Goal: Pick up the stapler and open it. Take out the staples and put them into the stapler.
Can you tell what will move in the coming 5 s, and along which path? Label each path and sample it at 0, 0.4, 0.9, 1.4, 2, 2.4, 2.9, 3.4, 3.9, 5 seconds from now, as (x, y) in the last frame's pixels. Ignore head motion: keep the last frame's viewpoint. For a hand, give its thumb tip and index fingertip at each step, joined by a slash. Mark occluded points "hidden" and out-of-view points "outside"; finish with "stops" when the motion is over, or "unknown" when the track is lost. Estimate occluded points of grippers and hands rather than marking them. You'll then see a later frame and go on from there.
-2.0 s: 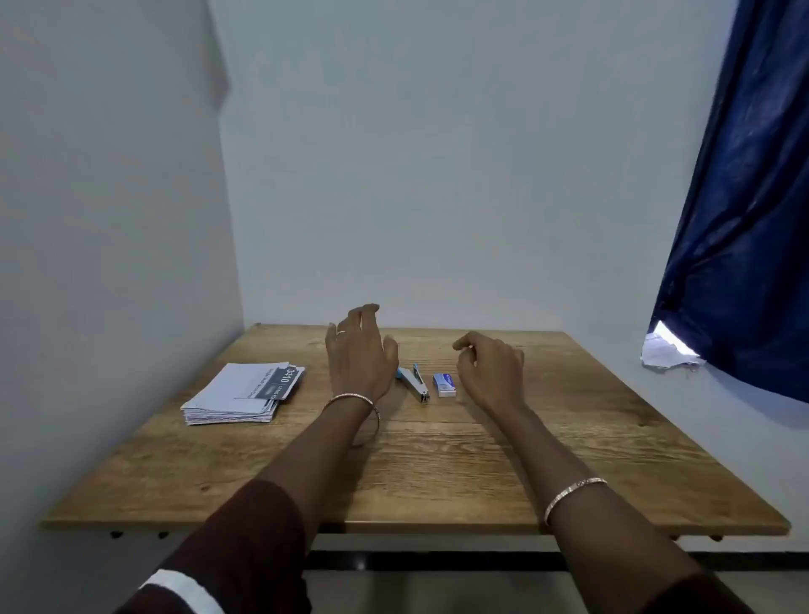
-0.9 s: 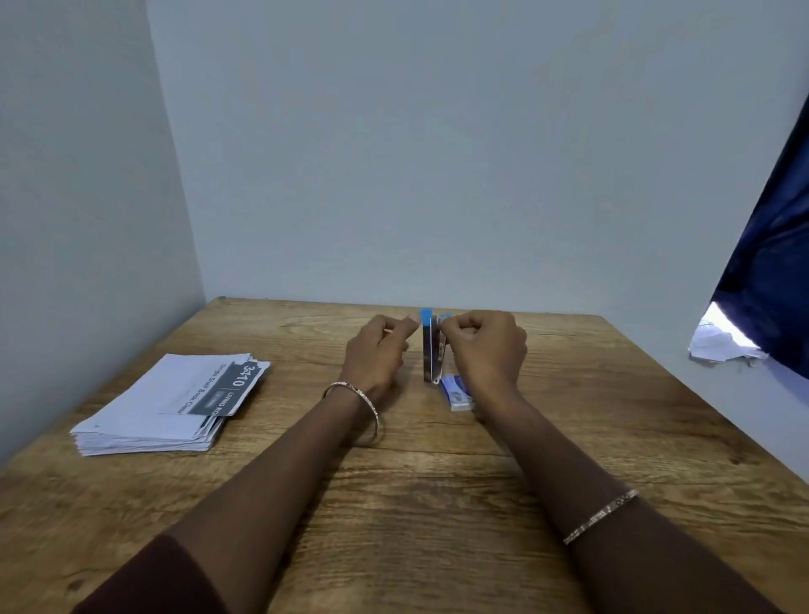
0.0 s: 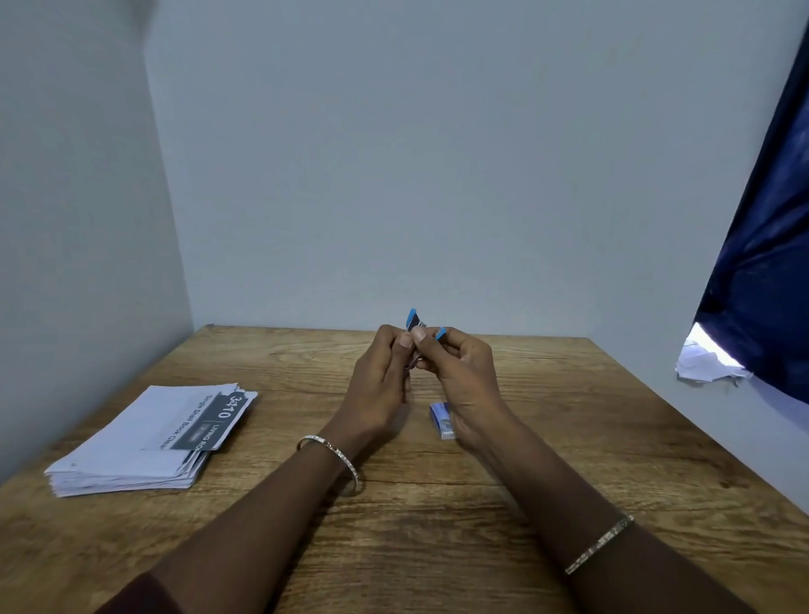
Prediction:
blue and silver stapler: (420, 335) (418, 334) (425, 335) (429, 333) (395, 355) (407, 350) (399, 379) (384, 391) (387, 400) (389, 395)
left hand: (407, 333)/(414, 352) (408, 329)/(414, 356) (414, 334)/(419, 357) (415, 339)/(421, 358) (369, 318)/(383, 327) (376, 313)/(405, 341) (407, 340)/(444, 363) (394, 337)/(411, 358) (395, 342)/(411, 369) (389, 342)/(419, 369)
right hand: (415, 333)/(409, 337) (420, 325)/(416, 343) (420, 330)/(425, 345) (424, 331)/(431, 345) (417, 322)/(421, 325) (446, 320)/(448, 311) (432, 320)/(435, 315) (446, 331)/(428, 317) (427, 360)/(403, 347) (403, 351)/(414, 348)

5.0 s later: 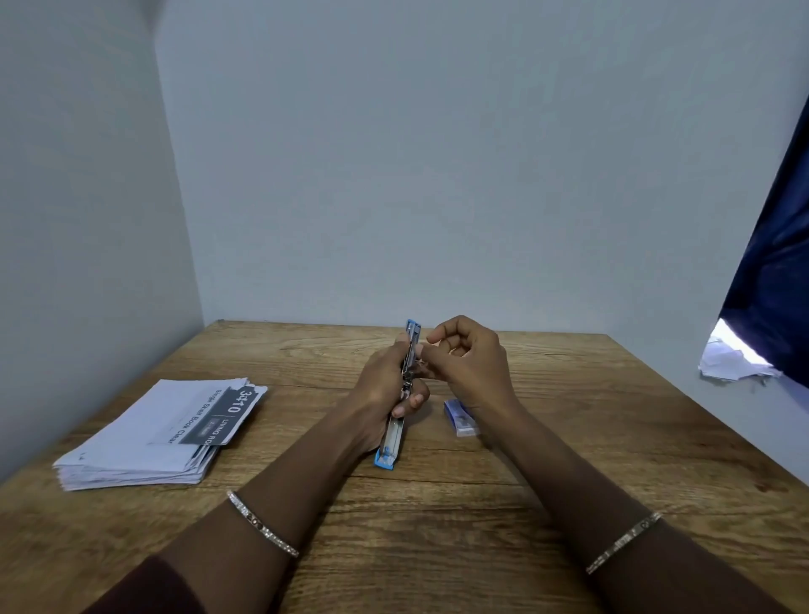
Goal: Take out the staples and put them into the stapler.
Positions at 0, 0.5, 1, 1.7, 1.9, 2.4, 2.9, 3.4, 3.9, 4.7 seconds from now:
blue and silver stapler: (402, 391) (409, 367) (403, 373) (401, 387) (400, 386) (399, 390) (397, 392) (394, 397) stops
small blue staple box: (460, 418) (460, 418) (460, 418) (460, 418) (460, 418) (460, 418) (460, 418) (460, 418) (461, 417) (433, 355)
left hand: (402, 336)/(432, 365) (409, 308)/(423, 338) (399, 313)/(425, 332) (413, 333)/(427, 349) (413, 333)/(429, 353) (403, 334)/(426, 352) (395, 335)/(417, 353) (419, 354)/(416, 356) (419, 367)/(417, 355) (425, 345)/(420, 344)
right hand: (416, 345)/(427, 342) (410, 340)/(437, 331) (407, 344)/(418, 328) (412, 364)/(420, 351) (413, 361)/(424, 353) (413, 360)/(425, 358) (476, 381)/(460, 371) (478, 399)/(473, 382) (465, 446)/(445, 405) (441, 383)/(434, 331)

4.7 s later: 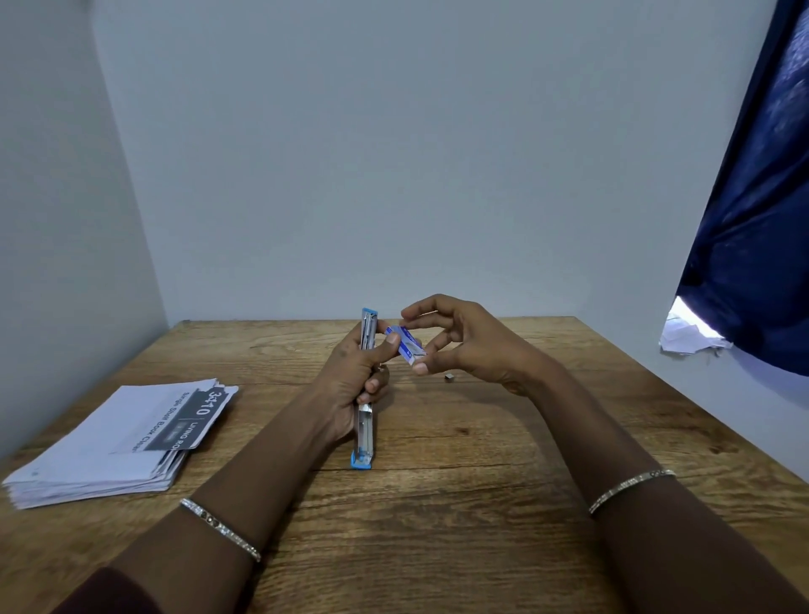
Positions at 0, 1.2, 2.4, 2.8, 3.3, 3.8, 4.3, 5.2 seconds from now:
blue and silver stapler: (365, 392) (351, 379) (352, 382) (354, 386) (351, 386) (361, 392) (365, 397) (356, 406)
small blue staple box: (406, 344) (387, 318) (380, 321) (388, 327) (380, 328) (391, 328) (396, 341) (421, 363)
left hand: (398, 334)/(393, 334) (365, 323)/(358, 318) (366, 324)/(358, 322) (369, 330)/(364, 330) (363, 328)/(358, 319) (383, 331)/(382, 321) (385, 338)/(391, 327) (361, 326)/(386, 351)
right hand: (415, 371)/(407, 320) (409, 349)/(411, 317) (402, 346)/(406, 338) (426, 316)/(429, 310) (414, 338)/(415, 338) (409, 329)/(411, 329) (402, 327)/(406, 327) (428, 359)/(431, 358)

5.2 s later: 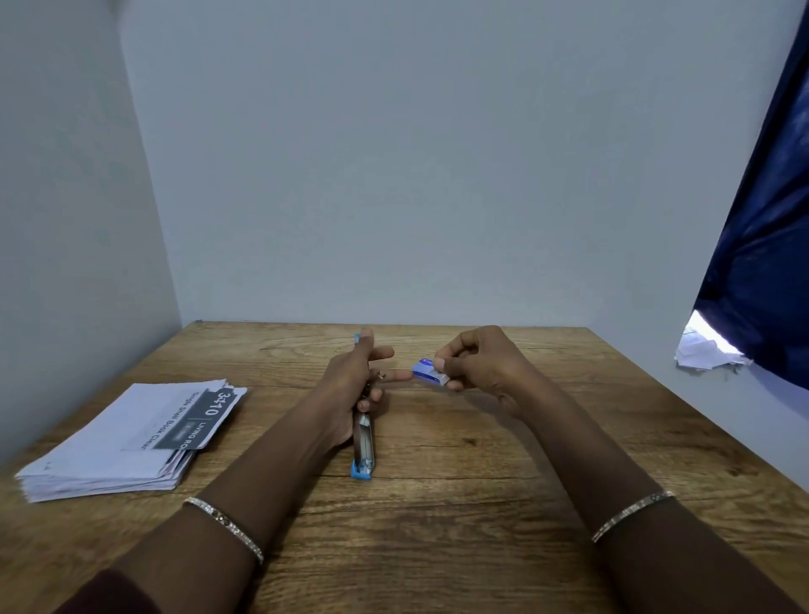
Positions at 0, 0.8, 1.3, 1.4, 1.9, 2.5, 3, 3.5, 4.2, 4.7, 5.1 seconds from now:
blue and silver stapler: (363, 411) (381, 407) (391, 411) (393, 411) (395, 409) (395, 412) (398, 417) (396, 419) (392, 419) (390, 412) (391, 411)
small blue staple box: (430, 371) (439, 401) stops
left hand: (371, 332)/(395, 357) (376, 336)/(413, 352) (383, 342)/(421, 356) (383, 338)/(418, 348) (386, 336)/(409, 348) (387, 342)/(412, 353) (396, 347)/(431, 359) (399, 352)/(440, 349) (400, 354)/(438, 360) (379, 345)/(429, 345) (384, 345)/(429, 348)
right hand: (436, 366)/(440, 366) (404, 345)/(407, 340) (395, 366)/(393, 355) (397, 368)/(398, 356) (397, 363)/(400, 353) (400, 378)/(396, 369) (400, 383)/(401, 375) (407, 367)/(406, 360) (422, 342)/(411, 342) (387, 363)/(394, 361) (388, 363)/(389, 363)

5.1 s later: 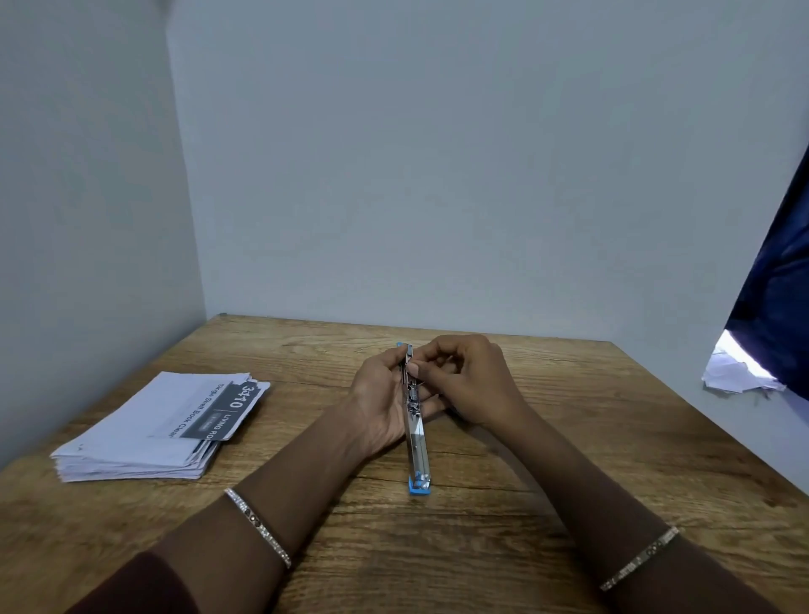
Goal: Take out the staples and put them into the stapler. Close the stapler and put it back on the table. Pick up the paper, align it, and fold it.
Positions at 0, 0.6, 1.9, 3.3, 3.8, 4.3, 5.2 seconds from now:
blue and silver stapler: (413, 415) (389, 385) (422, 333) (411, 396) (422, 411) stops
printed paper marked 3410: (219, 410) (219, 410) (219, 410) (219, 410) (219, 410) (216, 420) (366, 360)
left hand: (408, 348)/(454, 354) (366, 321)/(400, 316) (427, 321)/(435, 313) (366, 348)/(381, 342) (197, 385)/(217, 372) (217, 431)/(163, 403) (344, 364)/(347, 368)
right hand: (412, 367)/(413, 366) (397, 406)/(374, 370) (417, 356)/(415, 346) (393, 396)/(416, 394) (316, 423)/(311, 409) (284, 437)/(291, 415) (387, 369)/(380, 357)

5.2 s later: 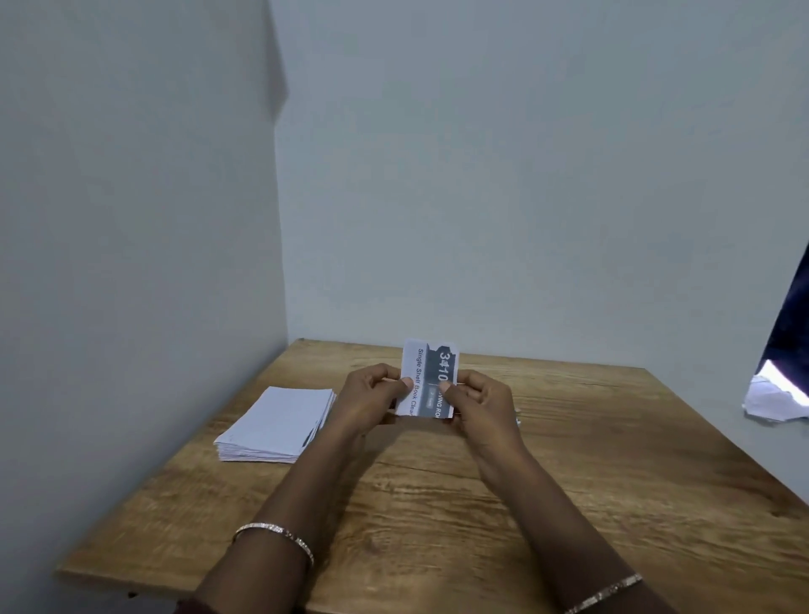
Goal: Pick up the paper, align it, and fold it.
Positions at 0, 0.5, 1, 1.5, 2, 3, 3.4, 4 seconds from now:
printed paper marked 3410: (427, 380) (458, 385) (456, 390) (462, 388) (471, 394) (469, 398) (467, 405) (464, 397)
left hand: (409, 382)/(411, 386) (431, 384)/(446, 377) (443, 377)/(447, 388) (448, 380)/(446, 383) (458, 369)/(460, 385) (456, 376)/(455, 384) (456, 380)/(458, 390) (454, 378)/(449, 391)
right hand: (442, 387)/(436, 377) (471, 388)/(462, 386) (471, 390)/(460, 389) (482, 382)/(470, 370) (464, 379)/(467, 382) (461, 384)/(465, 387) (461, 387)/(466, 391) (465, 377)/(463, 387)

